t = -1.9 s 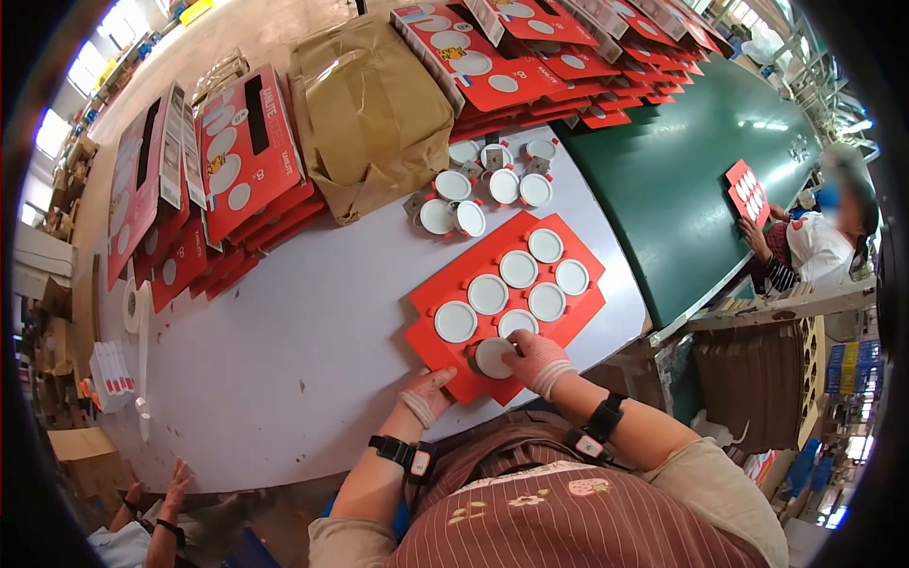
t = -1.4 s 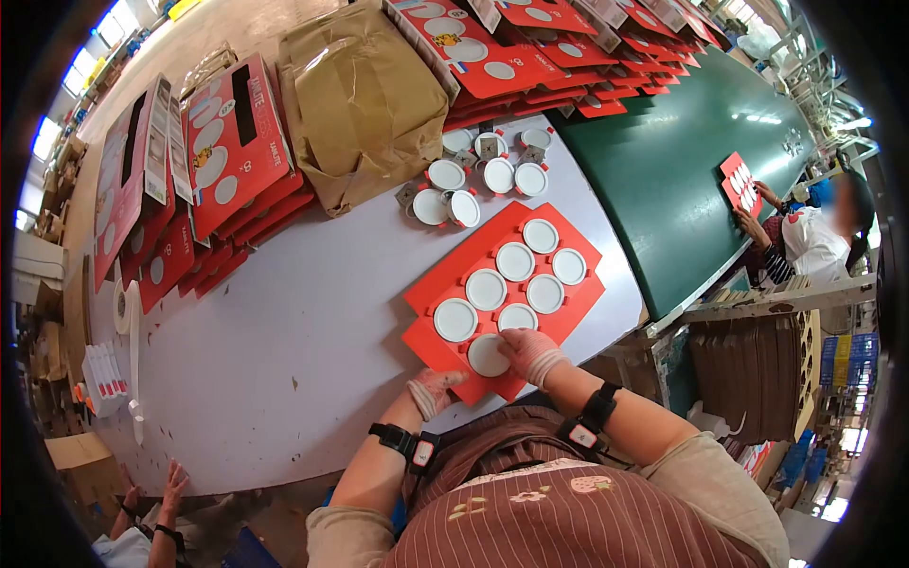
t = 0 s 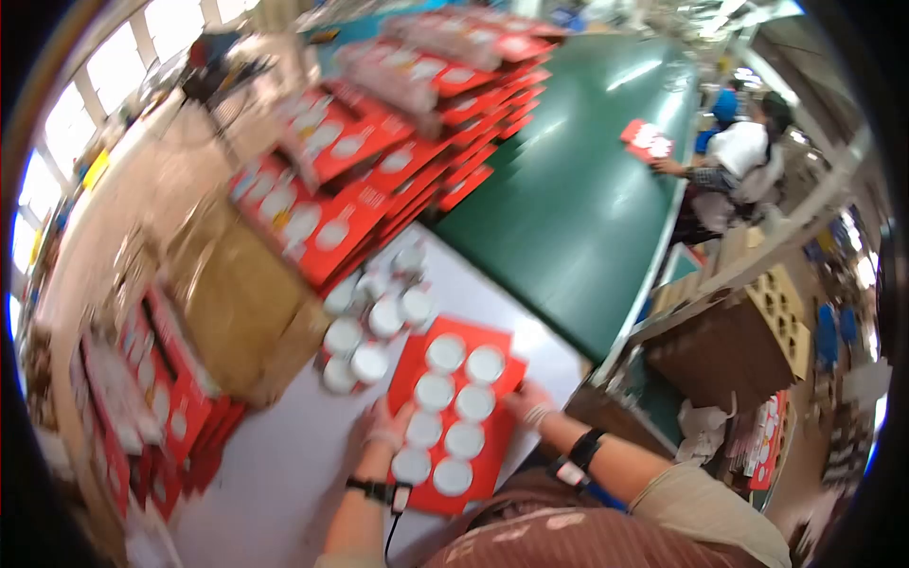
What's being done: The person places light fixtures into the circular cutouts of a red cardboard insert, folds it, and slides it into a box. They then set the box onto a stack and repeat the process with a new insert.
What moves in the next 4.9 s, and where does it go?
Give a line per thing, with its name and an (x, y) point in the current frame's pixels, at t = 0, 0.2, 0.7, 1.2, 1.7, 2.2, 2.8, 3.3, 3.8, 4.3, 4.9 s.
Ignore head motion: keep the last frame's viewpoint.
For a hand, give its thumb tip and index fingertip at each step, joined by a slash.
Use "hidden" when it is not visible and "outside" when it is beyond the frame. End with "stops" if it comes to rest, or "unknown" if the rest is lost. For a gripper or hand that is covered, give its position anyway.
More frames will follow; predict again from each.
red cardboard insert with lights: (450, 416) (453, 411) (447, 414) (377, 473) (364, 496) (375, 489) (384, 471) (398, 493) (398, 504) (404, 532) outside
round white light fixture: (453, 477) (457, 474) (485, 476) (443, 507) (435, 529) (450, 518) hidden hidden hidden (473, 535) outside
red Xanlite box: (338, 131) (338, 131) (338, 131) (338, 131) (338, 131) (338, 131) (338, 131) (338, 131) (324, 102) (253, 235) (294, 518)
left hand: (411, 410)/(383, 401) (426, 400)/(402, 398) (419, 424)/(414, 428) (352, 495)/(342, 476) (328, 490)/(285, 476) (325, 482)/(292, 472) (332, 476)/(305, 467) (350, 495)/(328, 488) (343, 506)/(322, 510) (338, 542)/(327, 538) outside
right hand: (502, 397)/(507, 387) (499, 388)/(516, 382) (458, 382)/(465, 362) (368, 448)/(368, 426) (338, 455)/(351, 439) (348, 448)/(356, 441) (360, 436)/(370, 430) (373, 189)/(355, 163) (396, 92)/(384, 85) (442, 158)/(418, 123) (353, 535)/(339, 534)

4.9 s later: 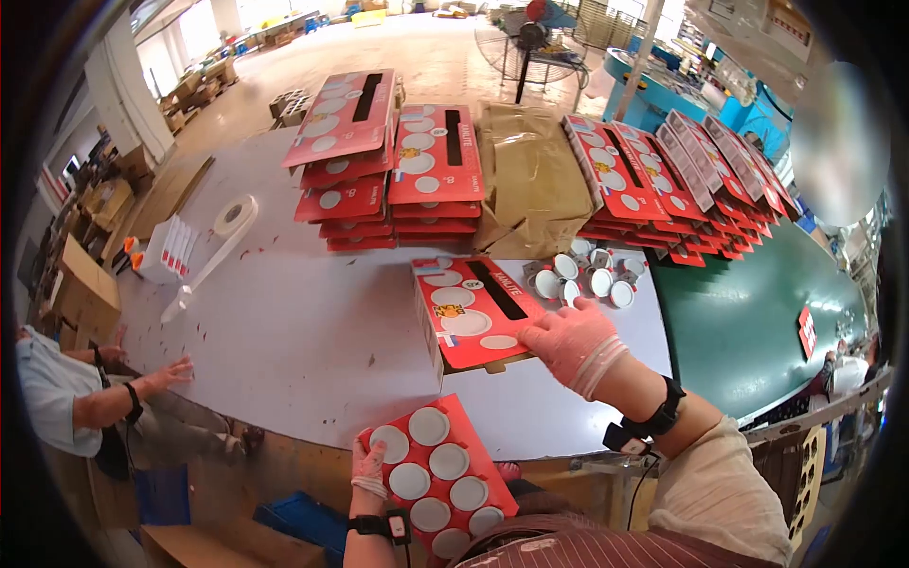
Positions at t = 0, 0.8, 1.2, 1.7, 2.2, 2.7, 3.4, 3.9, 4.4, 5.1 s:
red cardboard insert with lights: (438, 476) (493, 494) (500, 489) (496, 468) (482, 465) (471, 455) (468, 455) (457, 455) (463, 465) (466, 457)
round white light fixture: (486, 523) (544, 525) (548, 521) (532, 511) (508, 511) (494, 509) (492, 506) (484, 506) (494, 498) (487, 503)
red Xanlite box: (476, 308) (456, 328) (456, 328) (466, 330) (461, 330) (458, 325) (456, 328) (450, 322) stops
left hand: (382, 439)/(369, 428) (442, 471)/(423, 458) (454, 452)/(435, 440) (457, 411)/(436, 396) (444, 411)/(436, 421) (439, 402)/(421, 416) (446, 388)/(425, 387) (417, 371)/(415, 370) (405, 387)/(415, 383) (436, 408)/(423, 401)
right hand: (545, 344)/(533, 335) (521, 397)/(517, 367) (493, 433)/(492, 421) (503, 402)/(505, 405) (498, 395)/(505, 400) (494, 392)/(501, 409) (493, 401)/(496, 415) (490, 395)/(491, 418) (489, 416)/(492, 420) (495, 428)/(494, 435)

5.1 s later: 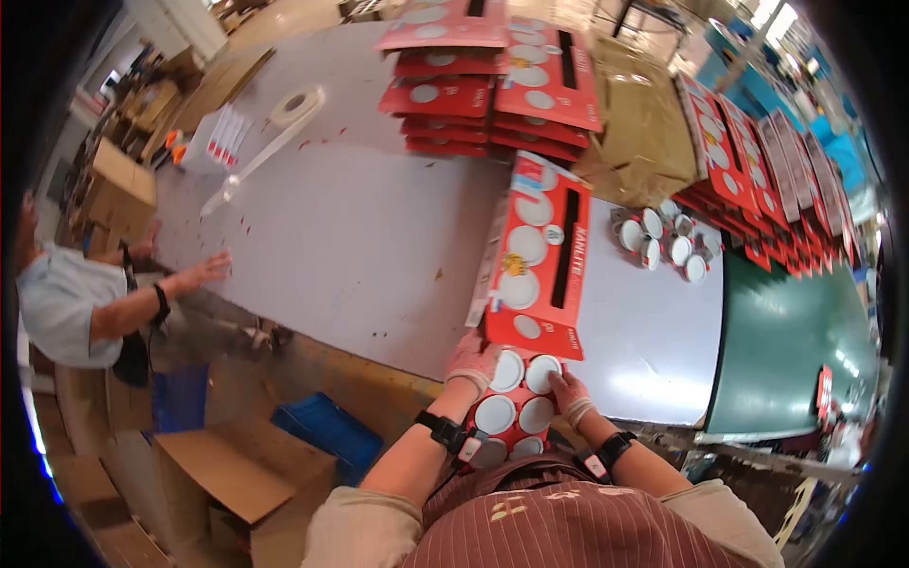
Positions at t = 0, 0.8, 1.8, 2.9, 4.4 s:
red cardboard insert with lights: (517, 398) (525, 376) (502, 381) (500, 373) (497, 372)
round white light fixture: (527, 450) (525, 433) (494, 435) (489, 427) (496, 414)
red Xanlite box: (537, 256) (559, 262) (561, 281) (555, 285) (566, 274)
left hand: (502, 340)/(487, 329) (475, 390)/(447, 371) (472, 410)/(415, 415) (467, 393)/(412, 397) (472, 396)/(418, 384)
right hand: (552, 373)/(546, 379) (611, 312)/(607, 311) (573, 318)/(586, 317) (598, 224)/(598, 213) (489, 354)/(491, 313)

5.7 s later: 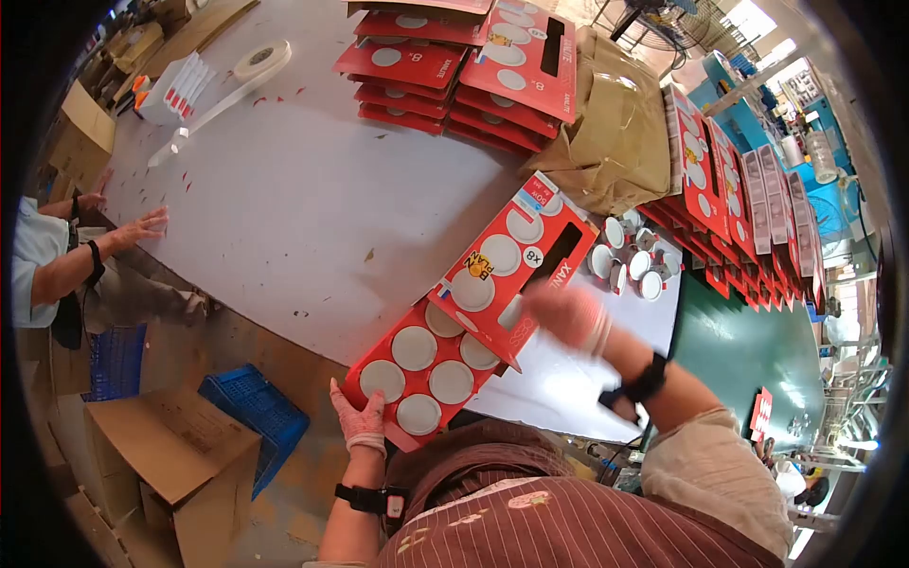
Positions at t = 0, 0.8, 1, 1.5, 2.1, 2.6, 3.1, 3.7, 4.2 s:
red cardboard insert with lights: (440, 355) (444, 354) (440, 354) (419, 373) (420, 376) (434, 374) (437, 378) (435, 376) hidden
round white light fixture: (418, 415) (420, 413) (423, 416) (428, 406) (430, 403) (448, 398) (451, 399) (452, 398) hidden
red Xanlite box: (511, 270) (511, 270) (506, 275) (493, 301) (489, 302) (501, 297) (495, 301) (512, 289) (471, 336)
left hand: (379, 393)/(331, 379) (380, 392)/(335, 379) (378, 391)/(336, 378) (391, 386)/(342, 375) (394, 392)/(343, 384) (402, 403)/(387, 385) (401, 406)/(389, 387) (400, 388)/(392, 383) (397, 366)/(414, 350)
right hand: (534, 319)/(523, 310) (577, 273)/(575, 253) (573, 215)/(584, 198) (558, 236)/(548, 230) (556, 336)/(545, 332) (498, 431)/(491, 389) (488, 420)/(490, 374) (568, 239)/(577, 223) (545, 267)/(557, 254)

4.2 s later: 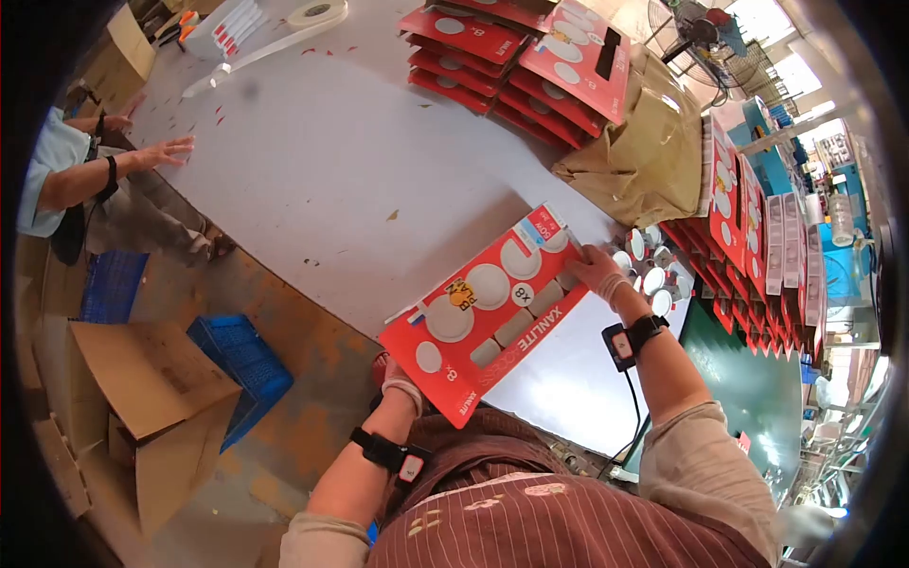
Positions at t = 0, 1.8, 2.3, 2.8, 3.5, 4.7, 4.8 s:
red Xanlite box: (486, 312) hidden hidden hidden (158, 99) stops
red cardboard insert with lights: hidden (728, 448) (688, 421) (686, 419) (667, 398) (503, 308) (505, 302)

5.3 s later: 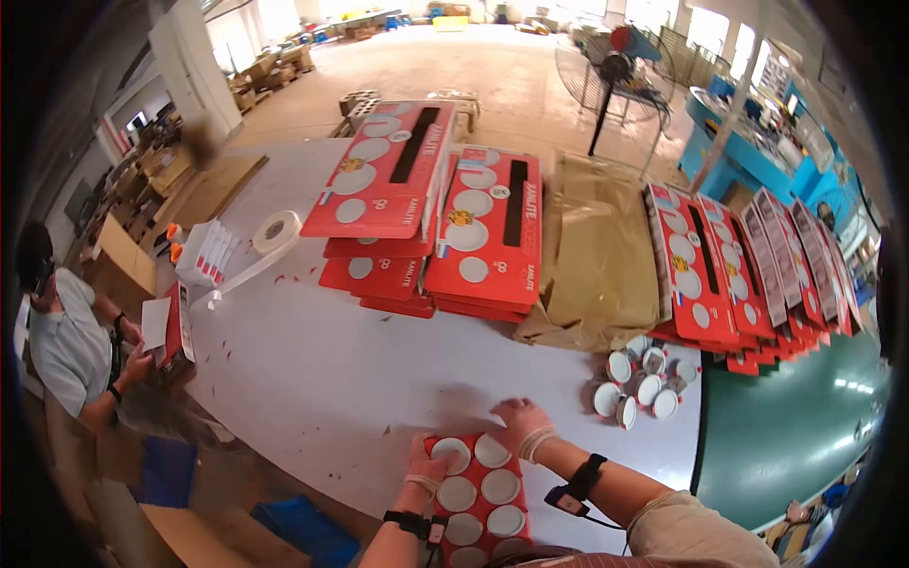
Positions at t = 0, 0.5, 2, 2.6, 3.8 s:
red cardboard insert with lights: (479, 494) (450, 514) outside outside outside
red Xanlite box: (384, 168) (391, 160) (534, 422) (543, 440) (543, 440)
left hand: (457, 455)/(434, 436) (424, 473)/(399, 456) (443, 540)/(417, 523) (499, 523)/(474, 495) (525, 515)/(529, 505)
right hand: (490, 432)/(495, 410) (416, 225)/(404, 197) (548, 480)/(544, 472) (551, 521)/(553, 515) (540, 533)/(536, 535)

